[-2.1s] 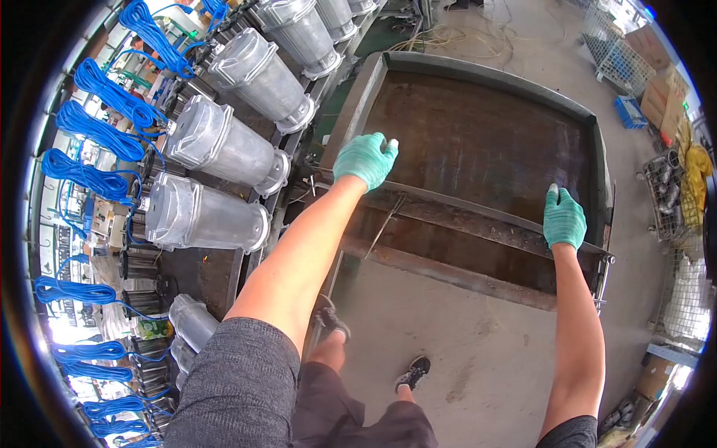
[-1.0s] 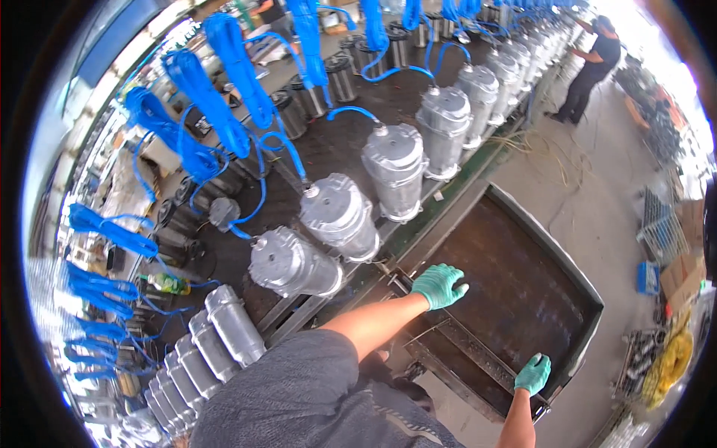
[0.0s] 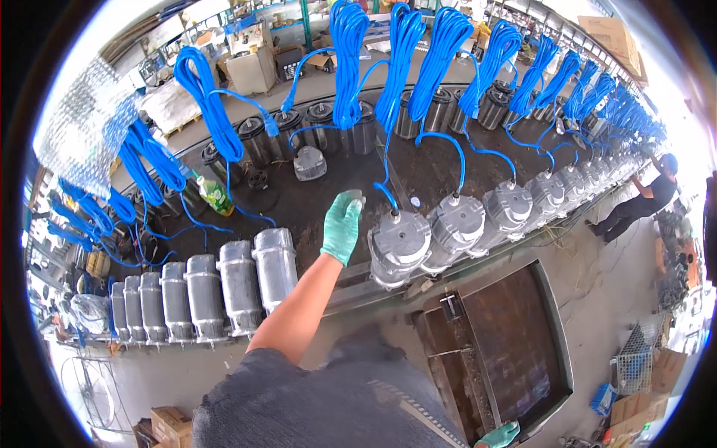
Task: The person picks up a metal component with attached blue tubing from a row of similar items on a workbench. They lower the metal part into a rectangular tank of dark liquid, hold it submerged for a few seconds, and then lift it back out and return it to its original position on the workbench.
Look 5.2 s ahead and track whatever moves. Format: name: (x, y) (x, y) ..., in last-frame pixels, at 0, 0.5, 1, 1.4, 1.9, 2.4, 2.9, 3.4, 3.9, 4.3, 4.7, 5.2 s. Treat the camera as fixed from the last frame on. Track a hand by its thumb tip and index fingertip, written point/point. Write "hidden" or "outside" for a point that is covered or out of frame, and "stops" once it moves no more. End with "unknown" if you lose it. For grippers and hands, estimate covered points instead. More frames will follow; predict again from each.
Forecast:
silver metal pump housing: (399, 248) (399, 248) (399, 248) (399, 248) (399, 248) (402, 262) (440, 349) (452, 379) (452, 374) stops
coiled blue cable: (347, 62) (399, 56) (390, 35) (360, 141) (354, 199) stops
left hand: (357, 201)/(359, 193) (405, 100)/(387, 82) (398, 81)/(383, 65) (358, 175)/(347, 166) (350, 202)/(346, 223) (406, 219)/(408, 239) (467, 287)/(448, 310) (451, 322)/(444, 332) (442, 330)/(438, 327) (441, 350)/(445, 333) (439, 347)/(447, 332) (441, 348)/(464, 331)
right hand: (516, 422)/(514, 420) (486, 430)/(486, 431) (480, 430)/(482, 430) (490, 433)/(484, 429) (478, 430)/(473, 426) (467, 415)/(464, 411) (470, 388)/(457, 384) (485, 417)/(478, 423) (489, 412)/(483, 419) (490, 409)/(483, 416) (488, 409)/(483, 416) outside

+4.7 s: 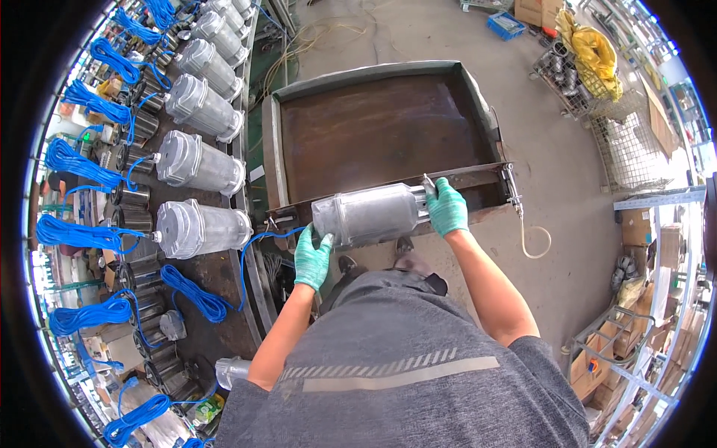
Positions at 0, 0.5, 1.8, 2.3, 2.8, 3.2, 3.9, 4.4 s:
left hand: (328, 237)/(315, 223) (327, 238)/(310, 210) (332, 236)/(316, 208) stops
right hand: (427, 185)/(436, 191) (503, 201)/(513, 196) (445, 212)/(439, 203) (446, 209)/(445, 204) (432, 202)/(443, 199) (438, 203)/(447, 197) (435, 207)/(450, 201) (438, 210)/(449, 204)

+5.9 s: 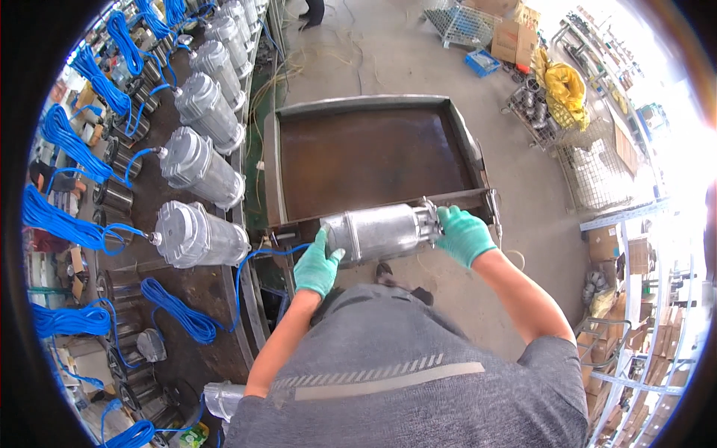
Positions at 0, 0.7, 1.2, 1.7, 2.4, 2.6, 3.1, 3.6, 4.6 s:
metal air nozzle with pale hose: (495, 211) (495, 211) (495, 211) (495, 211) (495, 211) (495, 211) (495, 211) (495, 211) (466, 223)
right hand: (435, 231)/(444, 218) (430, 225)/(443, 228) (436, 230)/(435, 216) (442, 232)/(436, 217) (437, 233)/(427, 216) (426, 226)/(439, 222) (427, 227)/(438, 226) (436, 218)/(441, 218) (461, 219)/(467, 214)

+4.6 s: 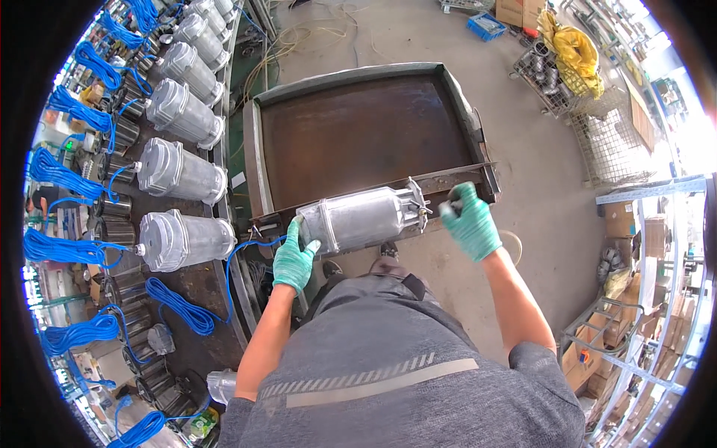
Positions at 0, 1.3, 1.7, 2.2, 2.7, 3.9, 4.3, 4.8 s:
metal air nozzle with pale hose: (453, 207) (430, 228) (423, 230) (428, 227) (483, 187) (492, 187) stops
small dark tool with brass tip: hidden hidden hidden hidden hidden (425, 214) (426, 193) (436, 195)
left hand: (315, 245)/(298, 217) (323, 247)/(307, 219) (317, 249)/(301, 220) (315, 250)/(299, 223) (307, 248)/(293, 223) (287, 241)/(281, 234) (294, 241)/(290, 247) (258, 233)/(251, 230)
right hand: (448, 202)/(454, 196) (429, 227)/(433, 227) (423, 230)/(427, 228) (416, 229)/(422, 227) (477, 188)/(481, 182) (412, 214)/(418, 196) (416, 196)/(420, 190) (425, 200)/(430, 198)

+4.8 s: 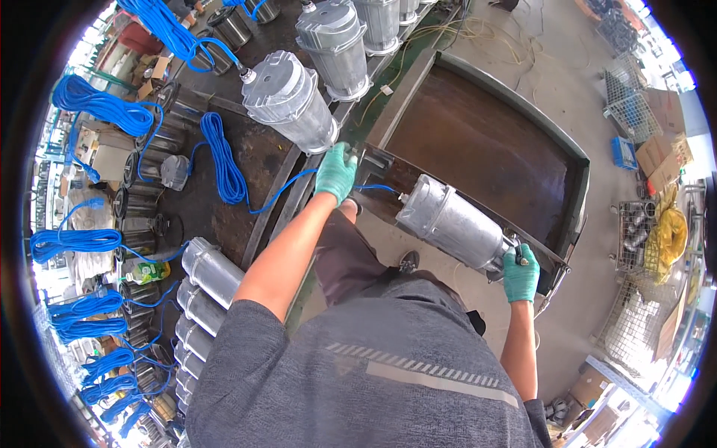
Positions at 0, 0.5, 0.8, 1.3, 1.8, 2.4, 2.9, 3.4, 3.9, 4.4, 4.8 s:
silver metal pump housing: (455, 226) (458, 230) (464, 234) (464, 233) (462, 233) (455, 226) (454, 223) (454, 219) (452, 221) (435, 220) (425, 216)
metal socket wrench: (374, 161) (369, 166) (375, 174) (393, 188) (396, 190) (395, 190) (397, 191) (396, 188) (394, 187) (384, 187) (385, 187)
left hand: (354, 157)/(348, 149) (365, 154)/(361, 156) (370, 170)/(369, 167) (393, 178)/(390, 187) (389, 195)/(394, 180) (394, 197)/(402, 180) (397, 186)/(403, 180) (399, 185)/(398, 189) (386, 198)/(385, 188) (388, 177)/(371, 194) (378, 183)/(379, 181)
right hand: (510, 251)/(512, 253) (514, 251)/(515, 259) (517, 252)/(516, 259) (519, 253)/(518, 259) (516, 253)/(516, 257) (512, 246)/(510, 247) (511, 244)/(510, 248) (511, 243)/(511, 244) (506, 252)/(511, 243) (492, 250)/(504, 244) (482, 251)/(495, 244)

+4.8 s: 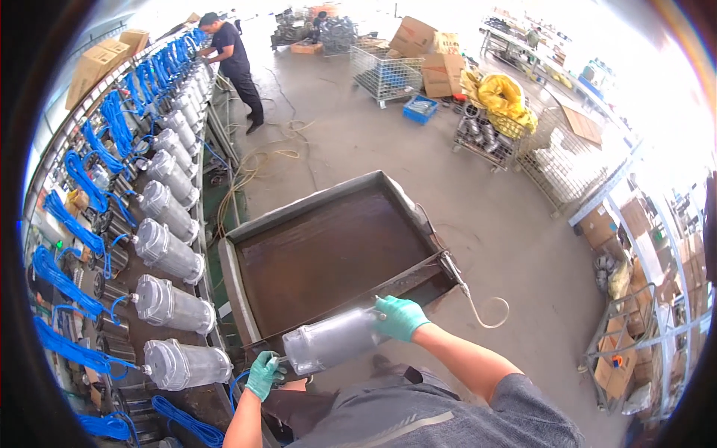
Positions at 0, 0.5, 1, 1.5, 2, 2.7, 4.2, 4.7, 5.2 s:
silver metal pump housing: (334, 340) (329, 343) (329, 341) (328, 338) (328, 338) (328, 338) (358, 348) stops
metal air nozzle with pale hose: (454, 271) (454, 271) (454, 271) (454, 271) (449, 270) (281, 360) (267, 374) stops
left hand: (276, 360)/(277, 357) (279, 371)/(272, 362) (279, 370)/(270, 366) (269, 370)/(257, 352) (243, 346)/(232, 333) (229, 345)/(239, 337) (262, 357)/(270, 367) stops
right hand: (374, 327)/(378, 311) (372, 321)/(378, 312) (372, 318)/(380, 310) (417, 301)/(420, 287) (436, 283)/(433, 288) (335, 355)/(331, 342) (383, 314)/(377, 304) stops

